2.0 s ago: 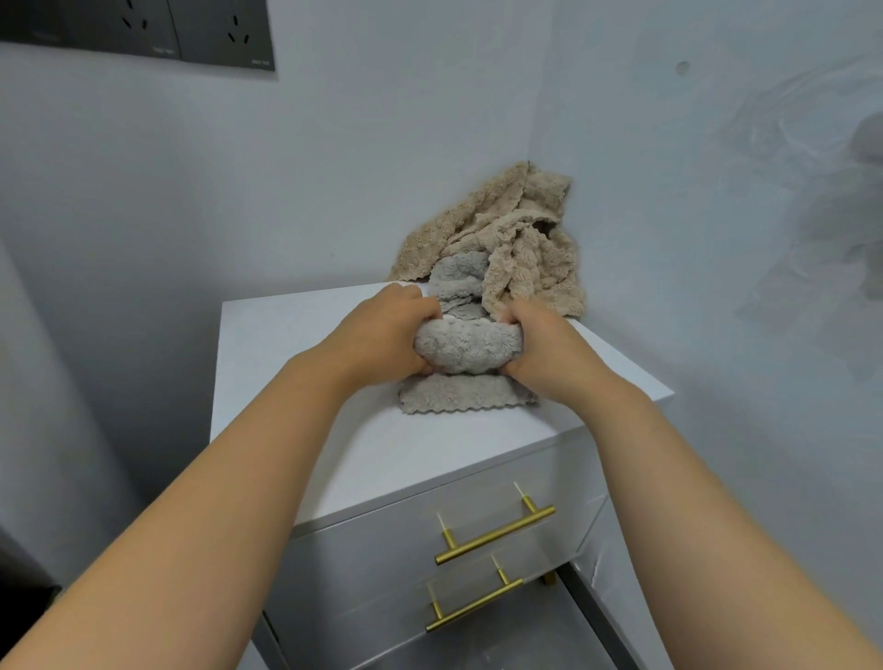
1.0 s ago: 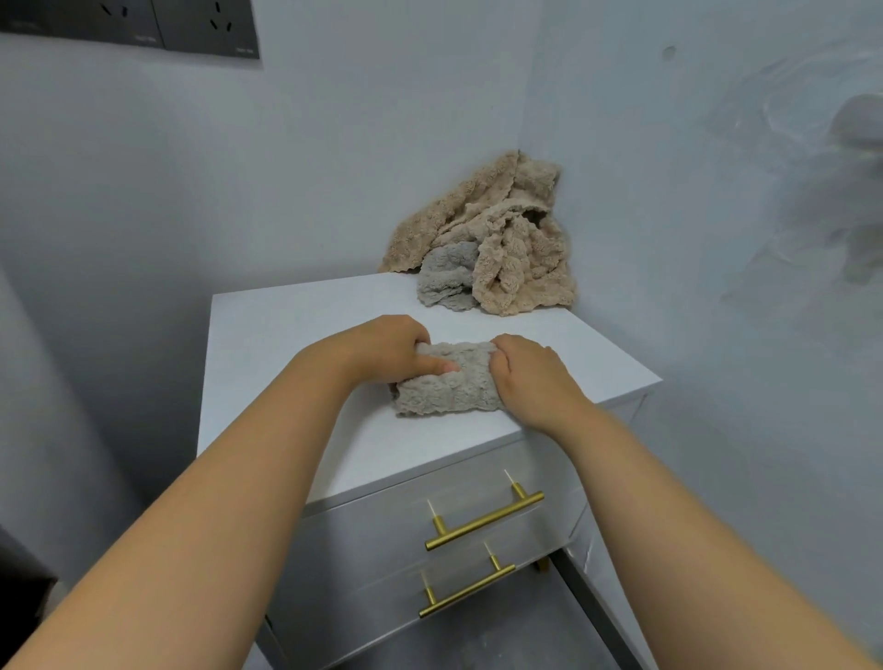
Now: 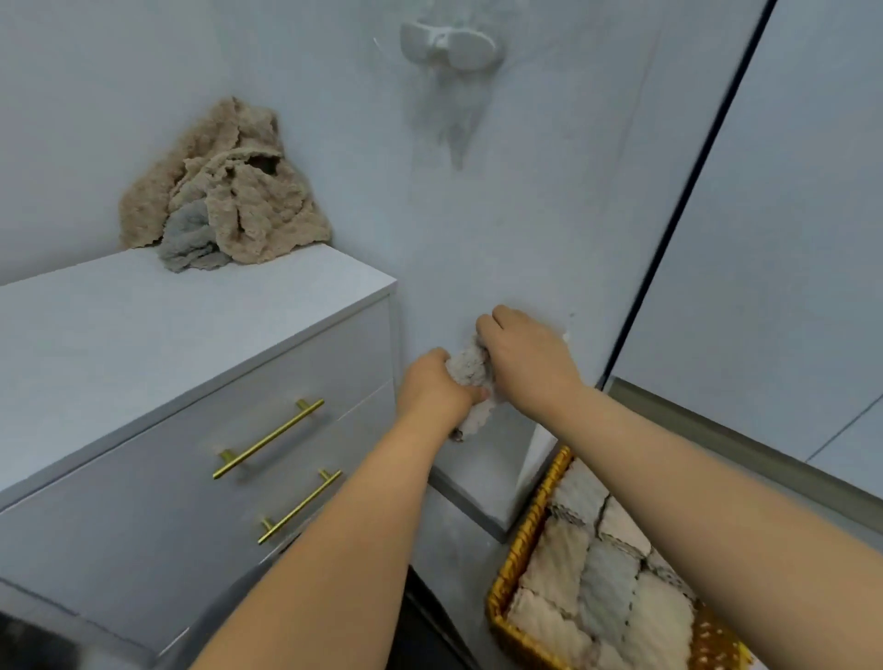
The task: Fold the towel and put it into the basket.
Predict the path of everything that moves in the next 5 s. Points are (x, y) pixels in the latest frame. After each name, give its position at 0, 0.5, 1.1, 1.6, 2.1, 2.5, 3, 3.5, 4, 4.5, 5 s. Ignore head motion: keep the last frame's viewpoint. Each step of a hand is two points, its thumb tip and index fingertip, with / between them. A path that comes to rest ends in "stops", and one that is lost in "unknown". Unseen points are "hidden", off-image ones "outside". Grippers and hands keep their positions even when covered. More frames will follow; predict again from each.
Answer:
gray towel: (470, 378) (596, 462) (587, 474) (571, 559) (550, 549) (541, 550) (538, 559) (545, 562) (545, 562) hidden hidden
left hand: (488, 387)/(460, 375) (595, 477)/(581, 473) (580, 489)/(571, 491) (536, 520)/(522, 524) (517, 542)/(520, 540) (514, 546)/(518, 551) (515, 543)/(516, 550) (503, 513)/(503, 514) (383, 371)/(391, 366) (164, 324)/(153, 300) (151, 288)/(119, 252)
right hand: (511, 361)/(494, 343) (599, 414)/(610, 390) (603, 460)/(583, 464) (589, 538)/(589, 543) (576, 537)/(590, 535) (558, 523)/(566, 493) (545, 534)/(565, 510) (538, 490)/(539, 464) (427, 381)/(425, 364) (253, 290)/(277, 270) (208, 267)/(221, 248)

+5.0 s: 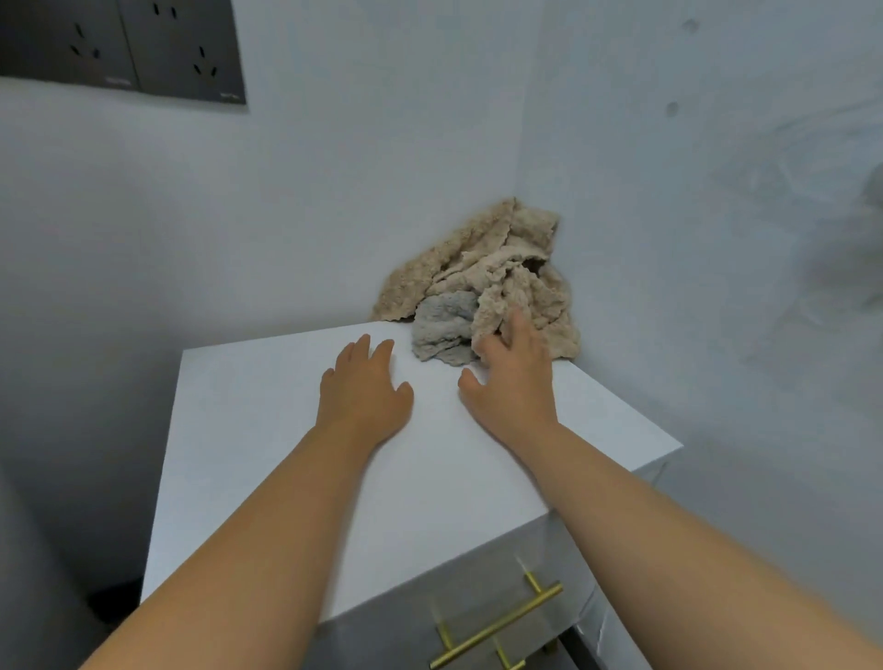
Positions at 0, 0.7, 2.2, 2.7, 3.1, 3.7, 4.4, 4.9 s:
beige towel: (530, 301) (462, 316) (490, 449) (521, 438) (556, 455) (527, 517) (511, 162) (499, 386)
left hand: (405, 376)/(386, 331) (402, 379)/(384, 319) (441, 379)/(459, 371) (471, 303)/(513, 326) (536, 322)/(543, 353) (532, 393)/(537, 436) outside/(496, 6) (472, 136)/(461, 176)
right hand: (464, 369)/(477, 349) (529, 306)/(517, 274) (574, 395)/(561, 334) (621, 381)/(638, 349) (628, 367)/(670, 332) (595, 427)/(566, 414) (656, 32)/(644, 8) (563, 169)/(557, 180)

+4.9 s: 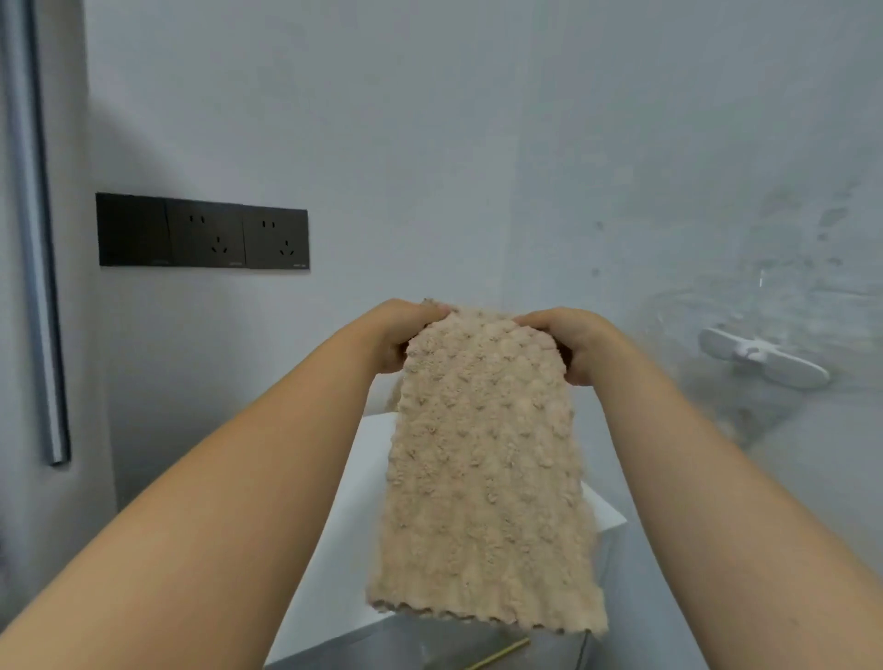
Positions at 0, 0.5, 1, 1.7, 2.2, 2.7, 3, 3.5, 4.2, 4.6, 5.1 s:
beige towel: (486, 470) (448, 560) (452, 534) (452, 548) (453, 563) (453, 544) (454, 554) (454, 561) (450, 563) (444, 522) (448, 531)
left hand: (451, 309)/(447, 326) (399, 450)/(385, 461) (404, 432)/(402, 441) (407, 469)/(419, 457) (421, 519)/(429, 496) (406, 438)/(406, 440) (406, 463)/(413, 459) (427, 474)/(408, 495) (420, 507)/(411, 493) (401, 465)/(403, 454) (399, 498)/(406, 480)
right hand: (508, 328)/(506, 333) (477, 434)/(479, 445) (466, 451)/(477, 441) (486, 476)/(482, 481) (497, 504)/(480, 500) (488, 456)/(476, 460) (483, 472)/(473, 473) (480, 468)/(500, 497) (477, 510)/(487, 482) (483, 477)/(478, 465) (475, 504)/(479, 482)

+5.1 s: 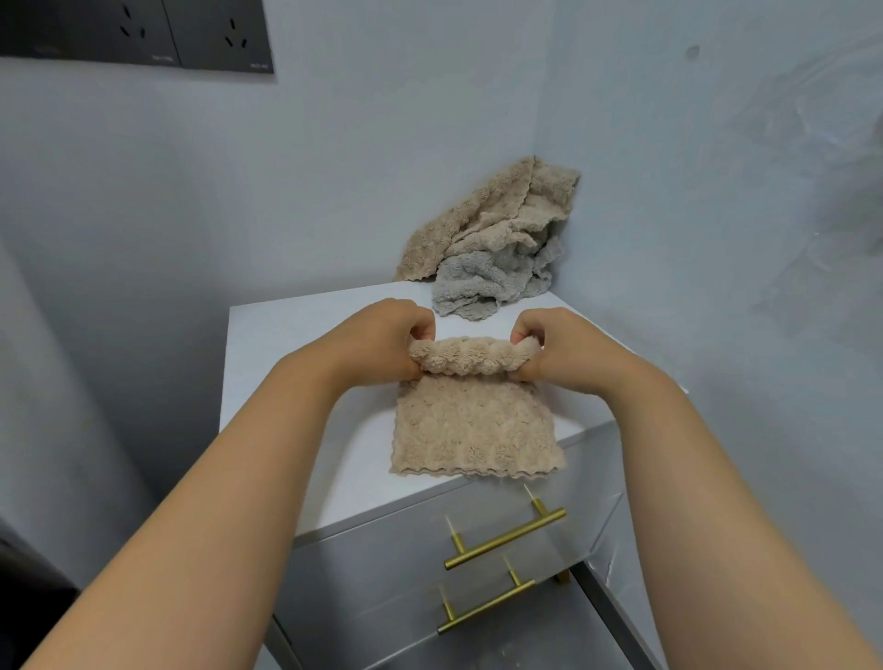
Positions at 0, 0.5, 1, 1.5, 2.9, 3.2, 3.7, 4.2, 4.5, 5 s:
beige towel: (475, 405) (475, 412) (475, 410) (476, 411) (471, 382) (469, 393) (494, 365) (658, 413) outside outside
left hand: (415, 369)/(422, 348) (449, 368)/(410, 377) (450, 379)/(432, 345) (450, 404)/(433, 372) (461, 339)/(439, 367) (463, 396)/(458, 348) (474, 363)/(461, 348) (637, 392)/(622, 387) (818, 489)/(832, 495) outside
right hand: (507, 375)/(512, 350) (497, 361)/(517, 380) (498, 396)/(492, 363) (502, 405)/(501, 370) (493, 332)/(517, 368) (476, 377)/(493, 348) (510, 342)/(522, 340) (676, 362)/(705, 371) outside outside

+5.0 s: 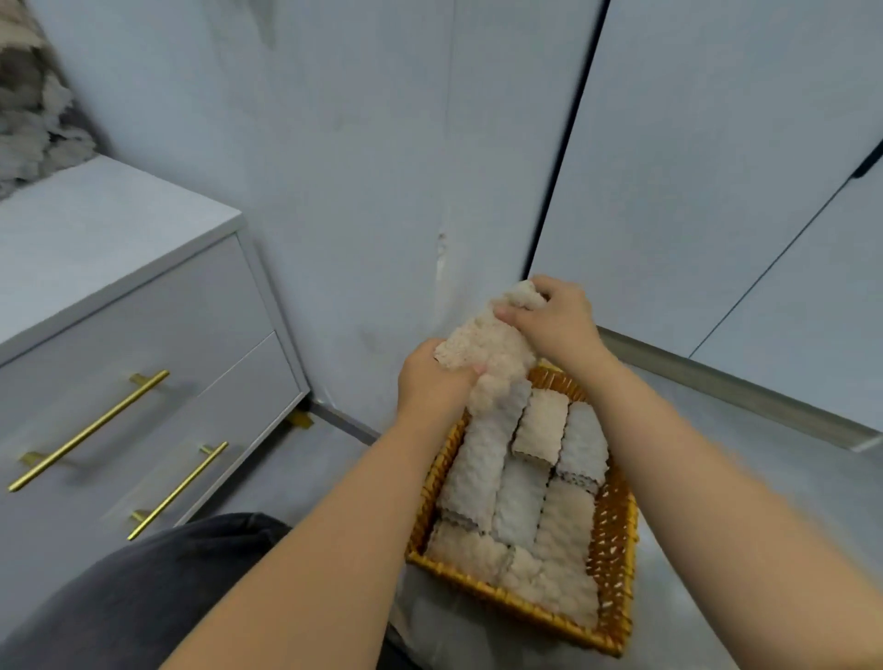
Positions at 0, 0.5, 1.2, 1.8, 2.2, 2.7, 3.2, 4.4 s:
beige towel: (490, 351) (509, 388) (523, 500) (510, 491) (514, 496) (501, 519) (501, 519) hidden
left hand: (483, 360)/(473, 349) (496, 410)/(478, 407) (452, 456)/(439, 458) (434, 477)/(438, 481) (434, 476)/(436, 477) (436, 463)/(433, 460) (362, 369)/(366, 358) outside
right hand: (494, 304)/(516, 311) (546, 358)/(507, 374) (544, 469)/(552, 473) (526, 464)/(529, 446) (504, 479)/(518, 456) (492, 450)/(497, 427) (404, 396)/(401, 372) (28, 190)/outside

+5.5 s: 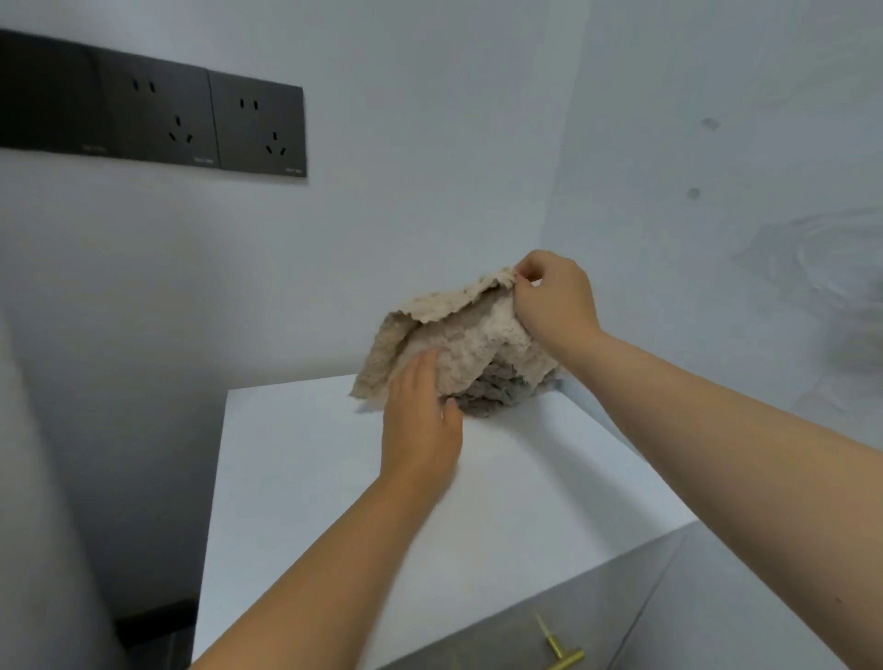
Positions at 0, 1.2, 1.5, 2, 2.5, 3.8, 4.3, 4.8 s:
beige towel: (453, 336) (560, 521) (579, 568) (584, 578) (489, 477) (494, 463) (483, 454) (478, 496)
left hand: (445, 393)/(433, 339) (523, 327)/(504, 377) (536, 499)/(526, 503) (398, 426)/(408, 448) (351, 349)/(353, 359) (388, 335)/(392, 336) (370, 379)/(386, 383) (322, 485)/(345, 490)
right hand: (526, 279)/(510, 282) (649, 381)/(590, 334) (628, 435)/(650, 445) (719, 456)/(660, 436) (572, 350)/(594, 369) (587, 340)/(608, 364) (587, 397)/(605, 416) (605, 543)/(601, 538)

